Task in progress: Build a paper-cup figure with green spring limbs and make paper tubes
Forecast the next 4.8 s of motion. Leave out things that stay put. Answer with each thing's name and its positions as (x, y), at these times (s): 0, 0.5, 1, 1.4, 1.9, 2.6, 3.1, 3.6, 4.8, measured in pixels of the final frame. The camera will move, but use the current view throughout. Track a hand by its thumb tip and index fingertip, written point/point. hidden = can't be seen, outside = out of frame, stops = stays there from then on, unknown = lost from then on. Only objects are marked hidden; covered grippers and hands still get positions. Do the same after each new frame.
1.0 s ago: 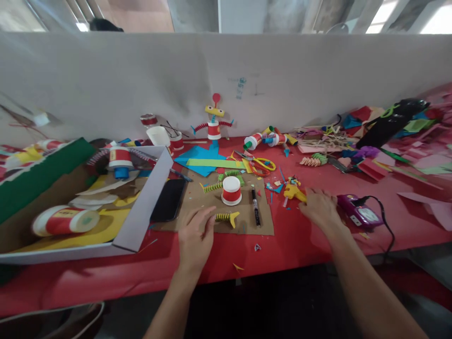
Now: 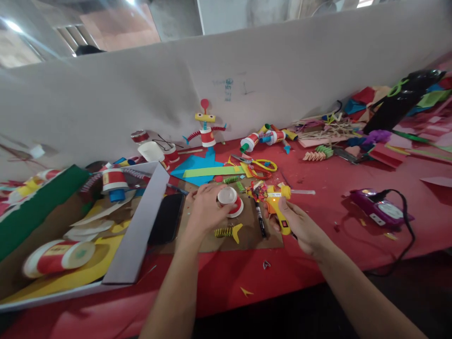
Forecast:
yellow hot glue gun: (275, 202) (272, 202) (272, 202) (270, 201) (269, 202) (269, 204) (268, 204) (264, 203) (267, 205)
right hand: (276, 197)/(269, 214) (270, 200)/(264, 215) (270, 200)/(265, 215) (269, 199)/(265, 214) (268, 200)/(263, 216) (266, 202)/(262, 217) (265, 201)/(263, 216) (259, 207)/(260, 222) (264, 211)/(263, 227)

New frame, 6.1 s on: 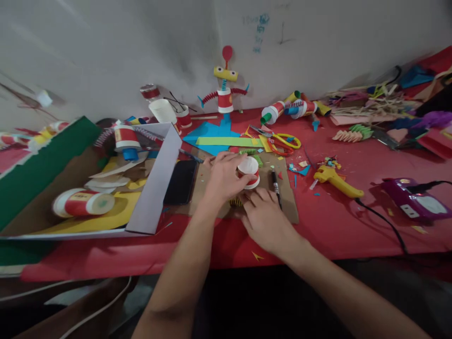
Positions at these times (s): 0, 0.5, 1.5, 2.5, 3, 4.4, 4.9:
yellow-green paper spring limb: (237, 202) (284, 155) (268, 163) (268, 164) stops
left hand: (254, 175)/(249, 157) (252, 174)/(249, 157) (253, 173)/(250, 156) (253, 174)/(250, 157) (252, 174)/(251, 157) (235, 234)/(246, 222) (280, 323)/(292, 311)
right hand: (240, 211)/(239, 200) (279, 161)/(274, 155) (263, 166)/(259, 161) (265, 169)/(259, 156) (262, 165)/(260, 162) (290, 224)/(281, 216) (274, 213)/(261, 199)

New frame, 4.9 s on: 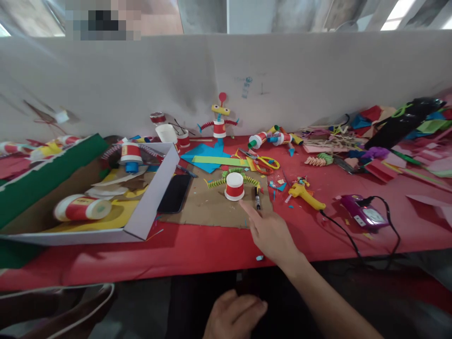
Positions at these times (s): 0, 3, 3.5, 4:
left hand: (253, 313)/(265, 304) (263, 326)/(275, 286) (226, 256)/(236, 236) (270, 308)/(282, 306)

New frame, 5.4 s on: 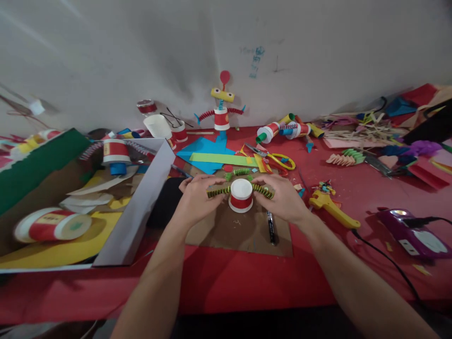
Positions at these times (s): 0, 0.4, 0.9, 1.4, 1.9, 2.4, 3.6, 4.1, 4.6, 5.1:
left hand: (225, 193)/(226, 182) (226, 192)/(228, 187) (227, 191)/(230, 187) (226, 190)/(232, 188) (228, 190)/(234, 188) (228, 190)/(235, 190) (224, 195)/(229, 186) (227, 191)/(235, 188) (224, 196)/(234, 181) (219, 196)/(217, 201)
right hand: (256, 192)/(251, 184) (257, 192)/(255, 185) (258, 190)/(255, 184) (256, 190)/(253, 187) (255, 190)/(251, 187) (255, 190)/(250, 187) (257, 192)/(254, 184) (256, 190)/(253, 186) (256, 193)/(252, 186) (279, 170)/(264, 175)

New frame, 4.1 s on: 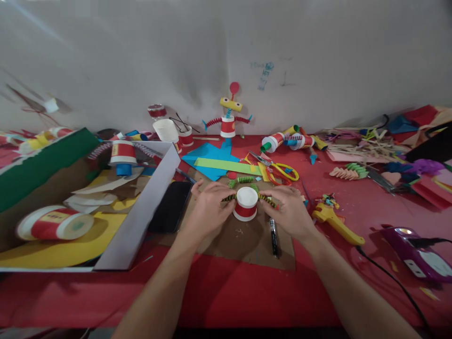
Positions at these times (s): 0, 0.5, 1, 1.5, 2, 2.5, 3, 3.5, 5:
red and white paper cup: (246, 203) (245, 203) (246, 204) (243, 207) (246, 209) (237, 209) (235, 214) stops
yellow hot glue gun: (334, 221) (334, 221) (334, 221) (334, 221) (334, 221) (326, 213) (327, 214) (353, 219) (282, 230)
yellow-green paper spring limb: (268, 200) (265, 200) (268, 206) (265, 212) (264, 224) (224, 233) (225, 236) (226, 231) (224, 229)
left hand: (232, 199)/(239, 196) (229, 204)/(239, 190) (225, 204)/(223, 209) (240, 221)/(235, 202) (248, 222)/(240, 203) (232, 224)/(232, 195) (226, 226)/(237, 202) (207, 208)/(207, 197) (228, 232)/(227, 229)
right hand: (261, 200)/(258, 195) (260, 203)/(256, 196) (285, 182)/(269, 185) (275, 187)/(257, 188) (288, 202)/(269, 197) (332, 222)/(334, 213) (335, 226)/(330, 217) (344, 227)/(341, 223) (275, 241)/(280, 256)

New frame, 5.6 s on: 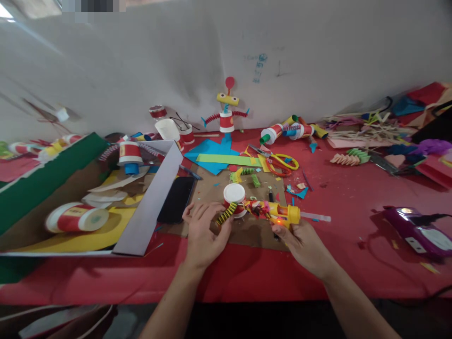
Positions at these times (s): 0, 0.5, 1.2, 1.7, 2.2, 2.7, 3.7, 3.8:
yellow hot glue gun: (280, 215) (321, 198) (341, 208) stops
left hand: (228, 217)/(227, 214) (225, 215)/(224, 207) (223, 201)/(226, 182) (230, 206)/(234, 185) stops
right hand: (271, 222)/(273, 233) (322, 206)/(324, 206) (248, 206)/(248, 179) (245, 209)/(249, 181) stops

